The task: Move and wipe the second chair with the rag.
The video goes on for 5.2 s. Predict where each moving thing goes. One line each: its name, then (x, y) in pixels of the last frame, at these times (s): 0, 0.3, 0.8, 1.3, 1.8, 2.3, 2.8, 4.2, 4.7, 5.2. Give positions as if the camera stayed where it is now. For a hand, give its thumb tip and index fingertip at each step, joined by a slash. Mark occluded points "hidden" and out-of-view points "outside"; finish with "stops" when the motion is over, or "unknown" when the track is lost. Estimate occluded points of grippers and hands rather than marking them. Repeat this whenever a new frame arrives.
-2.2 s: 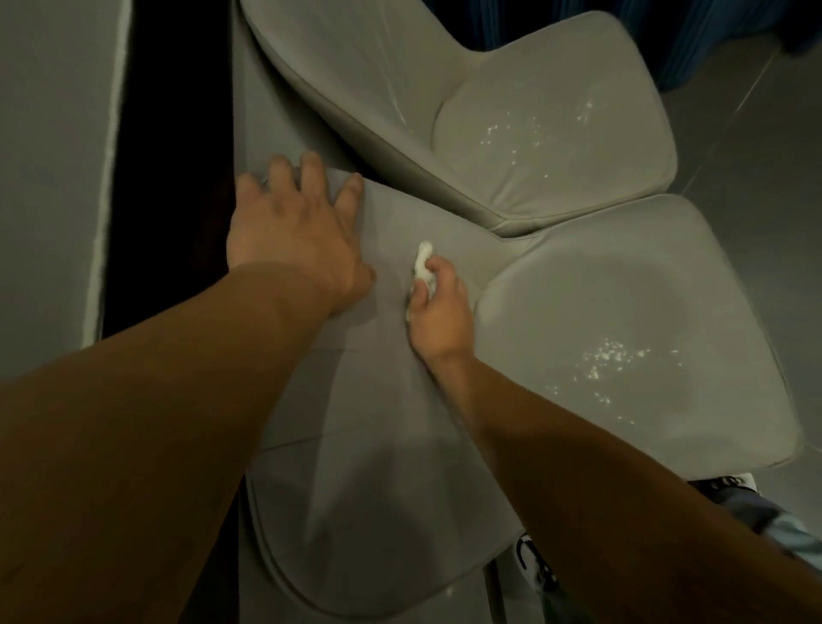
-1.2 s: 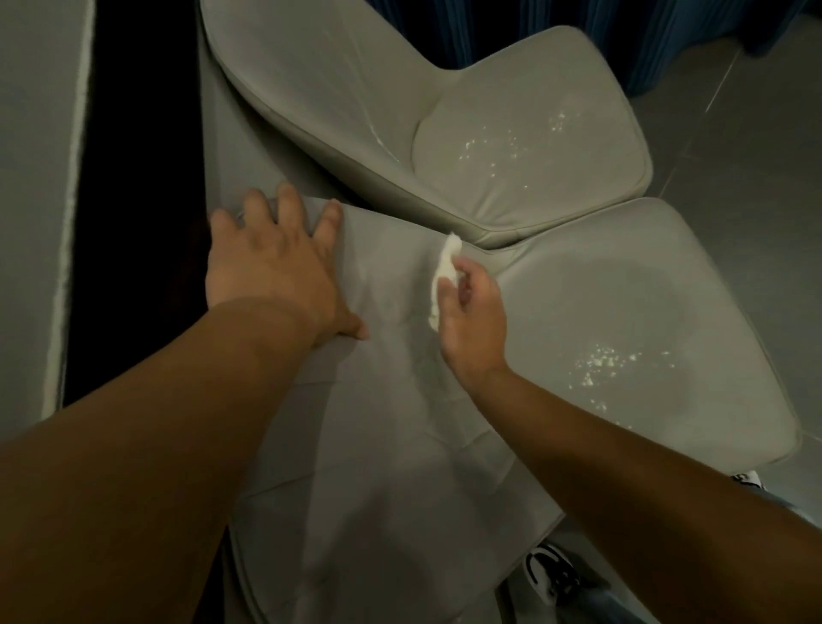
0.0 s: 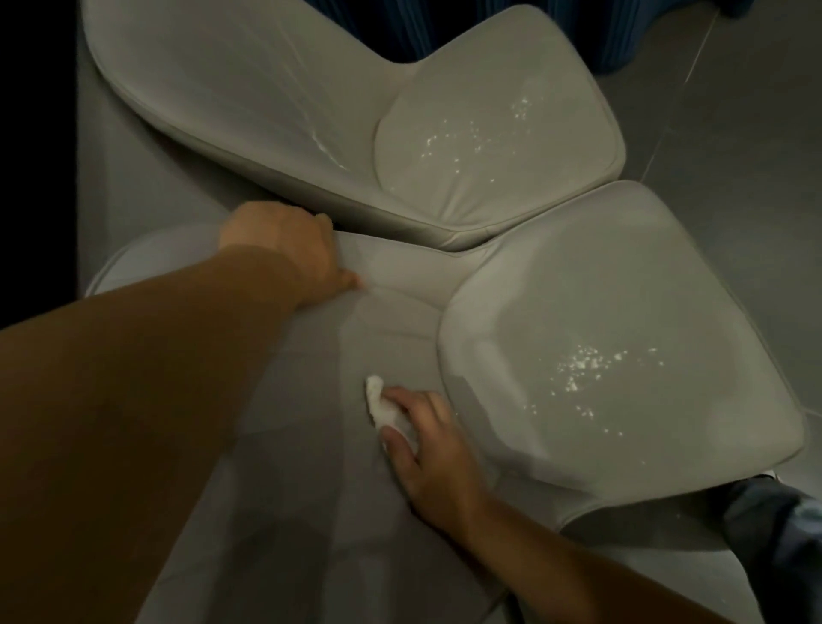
small white rag: (381, 407) (371, 340) (451, 270) (458, 263) (525, 224) (473, 265) (456, 300) (497, 251) (592, 334) (590, 200)
left hand: (369, 274)/(315, 229) (389, 266)/(330, 236) (412, 267)/(374, 246) (409, 293)/(391, 249) (462, 352)/(464, 317) (492, 351)/(453, 330) (495, 362)/(457, 339) (499, 363)/(458, 338) (511, 351)/(467, 321) (520, 317)/(501, 280)
right hand: (386, 427)/(383, 391) (378, 353)/(371, 328) (446, 278)/(454, 274) (464, 272)/(465, 264) (536, 236)/(541, 225) (482, 275)/(479, 267) (472, 298)/(449, 293) (516, 264)/(503, 243) (627, 345)/(597, 328) (612, 207)/(590, 189)

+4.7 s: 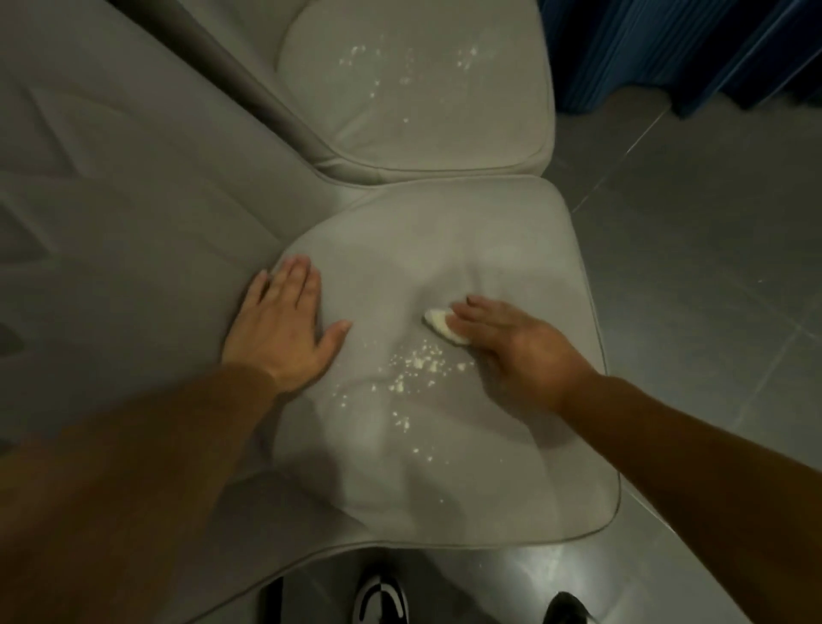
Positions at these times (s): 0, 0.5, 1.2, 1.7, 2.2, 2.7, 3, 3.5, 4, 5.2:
small white rag: (444, 325) (497, 170) (493, 208) (393, 357) (384, 298) (395, 283) (360, 389) (433, 317) (367, 196) (246, 337)
left hand: (343, 316)/(311, 265) (372, 280)/(371, 232) (359, 271)/(365, 226) (358, 275)/(367, 226) (359, 275)/(368, 228) (353, 264)/(368, 226) (357, 258)/(368, 228) (260, 268)/(245, 225) (224, 340)/(221, 265) (216, 368)/(216, 268)
right hand: (477, 350)/(452, 320) (516, 186)/(502, 158) (523, 239)/(507, 206) (433, 374)/(408, 351) (415, 329)/(399, 298) (420, 314)/(411, 285) (400, 416)/(372, 384) (464, 354)/(445, 315) (385, 234)/(386, 193) (239, 388)/(231, 355)

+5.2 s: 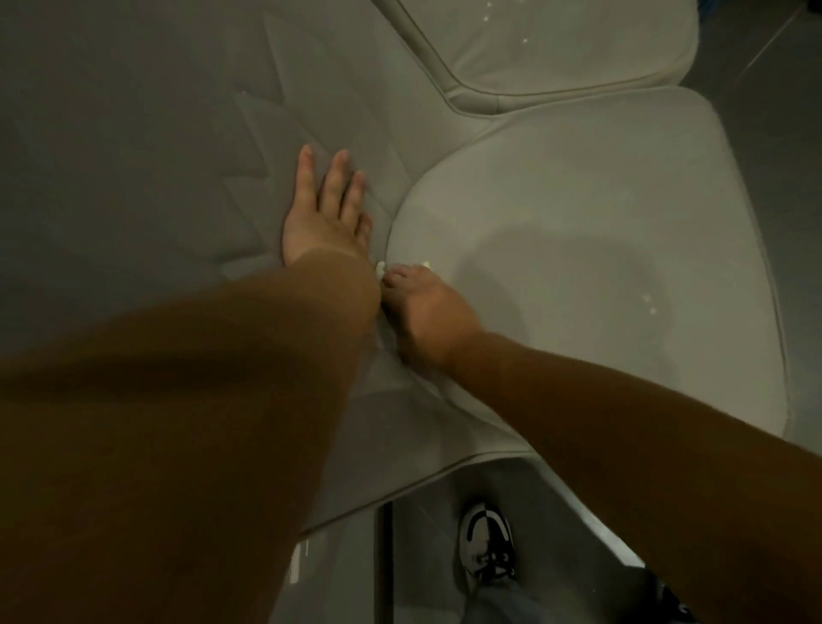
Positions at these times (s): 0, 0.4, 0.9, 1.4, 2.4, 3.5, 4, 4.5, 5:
small white rag: (389, 270) (494, 384) (463, 349) (579, 285) (539, 453) (677, 207) (683, 394) (613, 144) (626, 96)
left hand: (376, 293)/(370, 201) (384, 283)/(381, 208) (525, 248)/(522, 191) (511, 268)/(500, 218) (494, 266)/(482, 219) (523, 266)/(483, 216) (571, 281)/(537, 232) (537, 251)/(511, 205) (522, 259)/(493, 214)
right hand: (387, 316)/(375, 288) (533, 375)/(480, 372) (455, 404)/(423, 382) (625, 312)/(583, 284) (608, 469)/(554, 456) (700, 253)/(693, 191) (759, 423)/(709, 379) (633, 196)/(635, 125) (643, 133)/(639, 80)

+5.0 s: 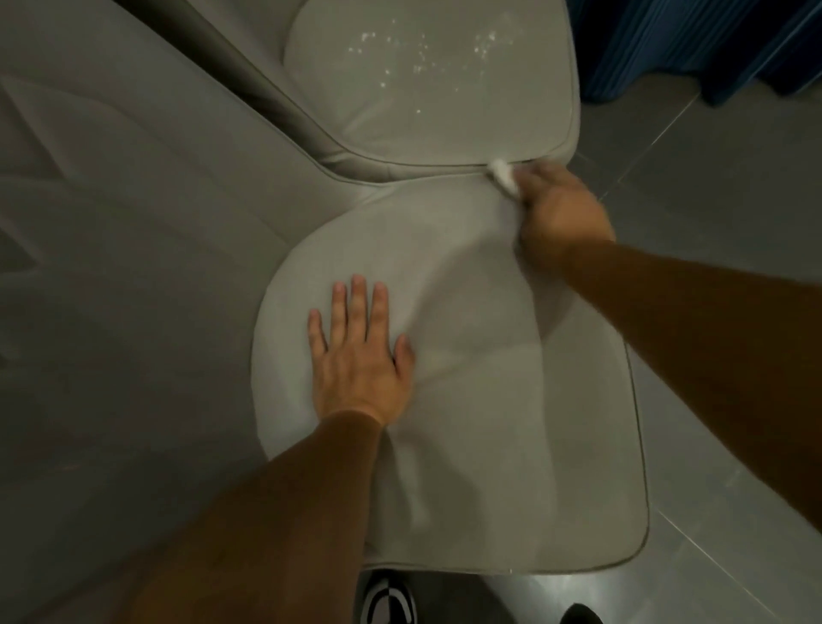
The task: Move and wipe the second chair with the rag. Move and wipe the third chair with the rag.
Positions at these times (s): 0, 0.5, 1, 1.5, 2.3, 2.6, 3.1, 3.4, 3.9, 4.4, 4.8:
small white rag: (506, 179) (371, 243) (457, 164) (488, 244) (469, 391) (517, 461) (749, 522) hidden hidden hidden outside
left hand: (398, 337)/(373, 286) (397, 342)/(372, 287) (397, 343)/(373, 288) (394, 342)/(371, 289) (416, 342)/(377, 287) (418, 383)/(372, 348) outside/(288, 556) unknown
right hand: (522, 216)/(519, 164) (405, 257)/(372, 228) (505, 191)/(469, 147) (531, 273)/(496, 240) (521, 441)/(480, 391) (568, 456)/(503, 425) outside/(732, 450) unknown

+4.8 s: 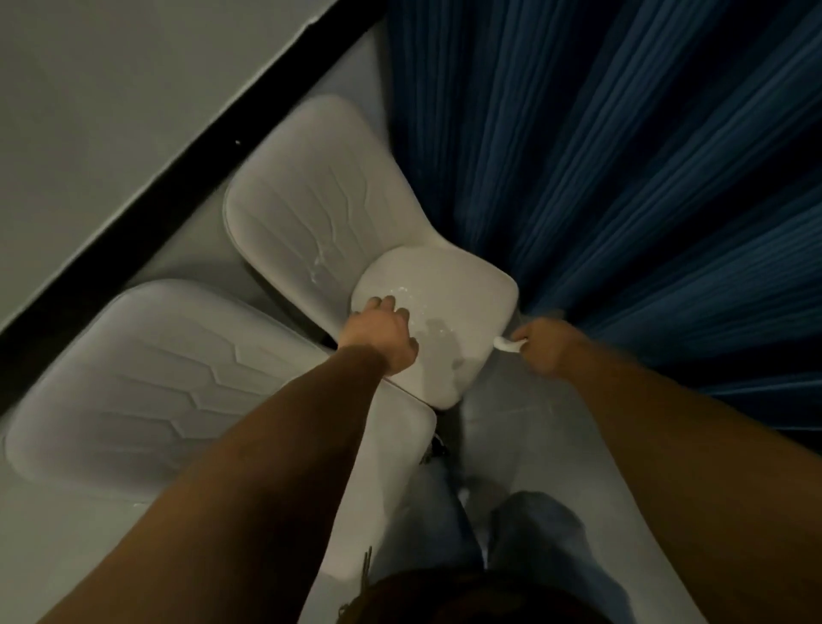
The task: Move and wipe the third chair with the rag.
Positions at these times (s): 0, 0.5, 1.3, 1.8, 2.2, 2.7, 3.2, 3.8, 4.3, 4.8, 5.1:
small white rag: (509, 345) (468, 310) (432, 271) (352, 253) (310, 259) (334, 261) (326, 286) (276, 242) (298, 274) (298, 235) (361, 301)
left hand: (412, 338)/(399, 314) (371, 339)/(352, 323) (392, 321)/(368, 321) (363, 342)/(326, 375) (360, 348)/(325, 374) stops
right hand: (523, 344)/(514, 337) (473, 305)/(470, 302) (442, 266)/(431, 270) (362, 256)/(355, 243) (311, 264)/(305, 247) (337, 262)/(333, 247) (335, 302)/(321, 289) (276, 252)/(271, 231) (307, 296)/(301, 274) (319, 253)/(304, 237) (389, 304)/(363, 297)

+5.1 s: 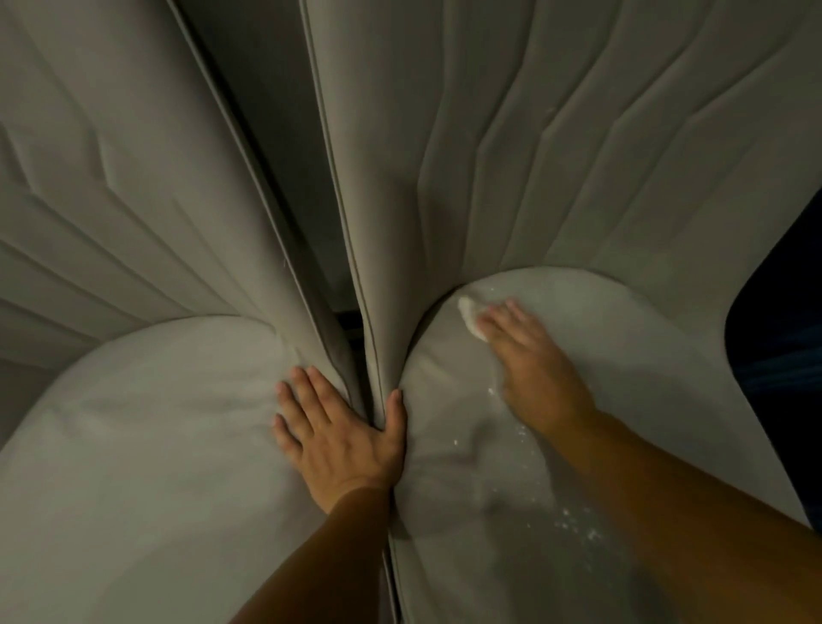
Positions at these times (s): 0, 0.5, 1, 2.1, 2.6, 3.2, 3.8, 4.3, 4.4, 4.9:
small white rag: (474, 316) (474, 292) (428, 382) (503, 333) (412, 400) (481, 351) (560, 330) (502, 423) (509, 490) (506, 297)
left hand: (390, 392)/(304, 373) (389, 392)/(305, 371) (379, 394)/(303, 372) (381, 418)/(313, 367) (339, 459)/(304, 401) (336, 458)/(285, 402) (350, 464)/(284, 415) (453, 450)/(403, 393) (452, 440)/(396, 393) (498, 434)/(479, 377)
right hand: (515, 366)/(485, 313) (486, 316)/(475, 284) (460, 382)/(431, 374) (531, 355)/(512, 332) (416, 439)/(405, 414) (463, 373)/(469, 336) (583, 347)/(570, 304) (554, 448)/(525, 424) (564, 506)/(528, 483) (541, 309)/(512, 287)

